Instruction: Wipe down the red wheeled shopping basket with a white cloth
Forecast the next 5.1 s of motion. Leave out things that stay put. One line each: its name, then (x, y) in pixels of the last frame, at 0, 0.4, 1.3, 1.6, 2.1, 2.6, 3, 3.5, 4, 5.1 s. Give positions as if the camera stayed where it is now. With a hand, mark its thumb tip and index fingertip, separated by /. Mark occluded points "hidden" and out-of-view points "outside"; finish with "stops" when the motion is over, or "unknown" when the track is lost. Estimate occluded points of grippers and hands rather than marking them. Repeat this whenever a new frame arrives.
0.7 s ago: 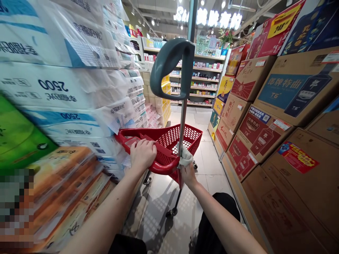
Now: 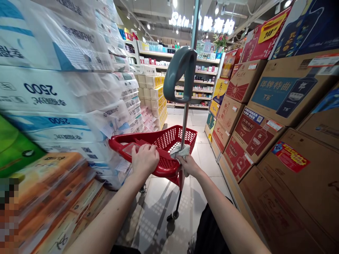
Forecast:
red wheeled shopping basket: (162, 147) (162, 147) (163, 145) (162, 145) (163, 144) (163, 143) (164, 145) (167, 147) (169, 146) (172, 146)
white cloth: (182, 152) (185, 163) (174, 167) (174, 172) (187, 164) (181, 160) (184, 158) (187, 159) (194, 159) (207, 146)
left hand: (157, 150)/(158, 148) (158, 151)/(158, 151) (158, 149)/(159, 150) (159, 149)/(160, 150) (163, 148)/(164, 149) (166, 146)/(165, 148) (152, 145)/(152, 145) (152, 144)/(151, 143) (154, 145)/(152, 143) (166, 145)/(162, 149)
right hand: (177, 155)/(175, 152) (183, 168)/(182, 157) (179, 176)/(173, 165) (171, 181)/(175, 165) (191, 162)/(190, 156) (181, 161)/(180, 160) (186, 159)/(181, 162) (184, 167)/(184, 156) (174, 152)/(178, 157) (192, 152)/(191, 146)

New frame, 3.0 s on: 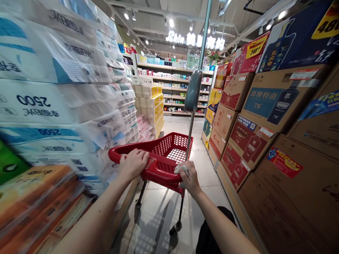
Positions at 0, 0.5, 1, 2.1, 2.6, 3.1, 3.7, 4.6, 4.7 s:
red wheeled shopping basket: (160, 155) (164, 157) (165, 156) stops
white cloth: (181, 169) (183, 169) (190, 169) (204, 155) (201, 156) (202, 154) (192, 159) (205, 165) (206, 164)
left hand: (148, 155)/(148, 156) (148, 155)/(147, 153) (150, 155)/(148, 153) (162, 155)/(158, 160) (163, 156)/(159, 160) (162, 155)/(158, 160) (161, 155)/(158, 160) (164, 156)/(159, 162) (165, 156)/(160, 162)
right hand: (182, 169)/(178, 172) (180, 178)/(180, 166) (170, 163)/(174, 168) (189, 162)/(188, 156) (204, 158)/(201, 153) (198, 157)/(198, 151) (192, 164)/(190, 157) (203, 149)/(204, 151) (202, 150)/(203, 152)

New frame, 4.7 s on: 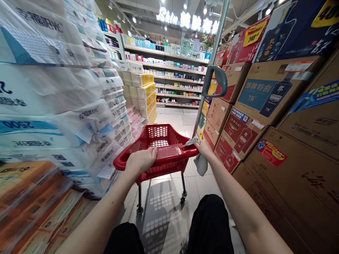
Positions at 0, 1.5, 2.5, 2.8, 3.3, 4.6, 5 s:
white cloth: (199, 156) (183, 156) (181, 153) (186, 151) (187, 152) (186, 149) (189, 149)
left hand: (156, 149)/(152, 155) (159, 152)/(154, 155) (149, 159)/(146, 165) (150, 158)/(147, 165) (151, 157)/(146, 165) (148, 155)/(144, 165) (152, 157)/(149, 165)
right hand: (195, 142)/(196, 145) (177, 144)/(179, 148) (169, 144)/(173, 149) (162, 145)/(167, 151) (166, 149)/(168, 151) (167, 152)/(169, 150) (167, 146)/(172, 153)

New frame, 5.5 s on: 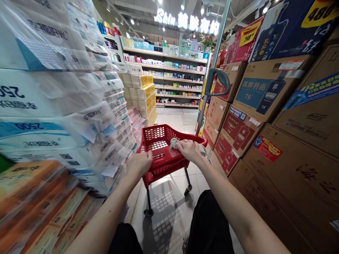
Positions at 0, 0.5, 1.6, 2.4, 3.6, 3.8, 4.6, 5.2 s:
red wheeled shopping basket: (165, 149) (164, 149) (162, 149) (154, 154) (150, 161) (152, 160) (155, 159) (157, 157)
white cloth: (187, 146) (187, 149) (183, 145) (185, 147) (186, 153) (187, 153) (182, 154) (181, 151)
left hand: (150, 153)/(148, 160) (150, 154)/(148, 160) (149, 153)/(148, 161) (145, 158)/(144, 168) (133, 165)/(133, 174) (134, 164)/(134, 172) (137, 162)/(136, 171) (141, 161)/(139, 170)
right hand: (177, 144)/(177, 146) (171, 149)/(170, 146) (182, 146)/(181, 141) (177, 143)/(178, 146) (176, 152)/(178, 155) (175, 153)/(176, 154) (164, 157)/(165, 155) (164, 153)/(168, 155)

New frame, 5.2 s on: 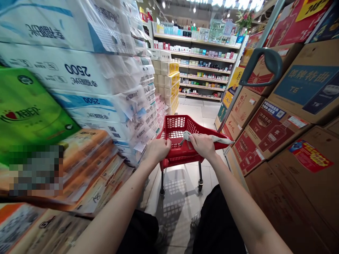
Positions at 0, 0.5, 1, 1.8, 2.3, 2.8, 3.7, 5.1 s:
red wheeled shopping basket: (182, 140) (184, 138) (184, 138) (185, 137) (185, 137) (186, 137) (187, 137) (192, 137)
white cloth: (207, 138) (206, 136) (212, 132) (205, 141) (212, 138) (210, 137) (207, 137) (202, 142)
left hand: (169, 140)/(166, 148) (171, 139)/(168, 146) (171, 136)/(168, 143) (174, 135)/(171, 141) (174, 135)/(170, 142) (177, 138)/(173, 144) (177, 135)/(174, 140) (180, 136)/(185, 137)
right hand: (190, 136)/(192, 140) (191, 133)/(193, 137) (205, 129)/(205, 134) (203, 150)/(198, 145) (207, 141)/(204, 132) unknown

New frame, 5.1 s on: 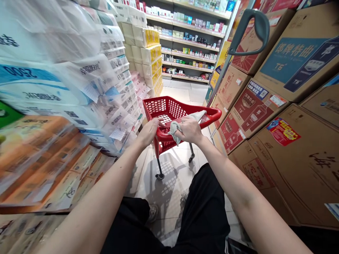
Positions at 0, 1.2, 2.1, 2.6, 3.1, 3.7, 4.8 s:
red wheeled shopping basket: (172, 121) hidden (175, 121) (172, 123) (165, 126) stops
white cloth: (184, 125) (188, 125) (198, 125) (203, 122) (207, 119) (205, 122) (209, 119)
right hand: (174, 129)/(179, 131) (166, 135)/(174, 133) (185, 136)/(191, 135) (191, 133)/(195, 133) (199, 133)/(201, 129) (189, 131)/(196, 130) (198, 133)/(199, 128)

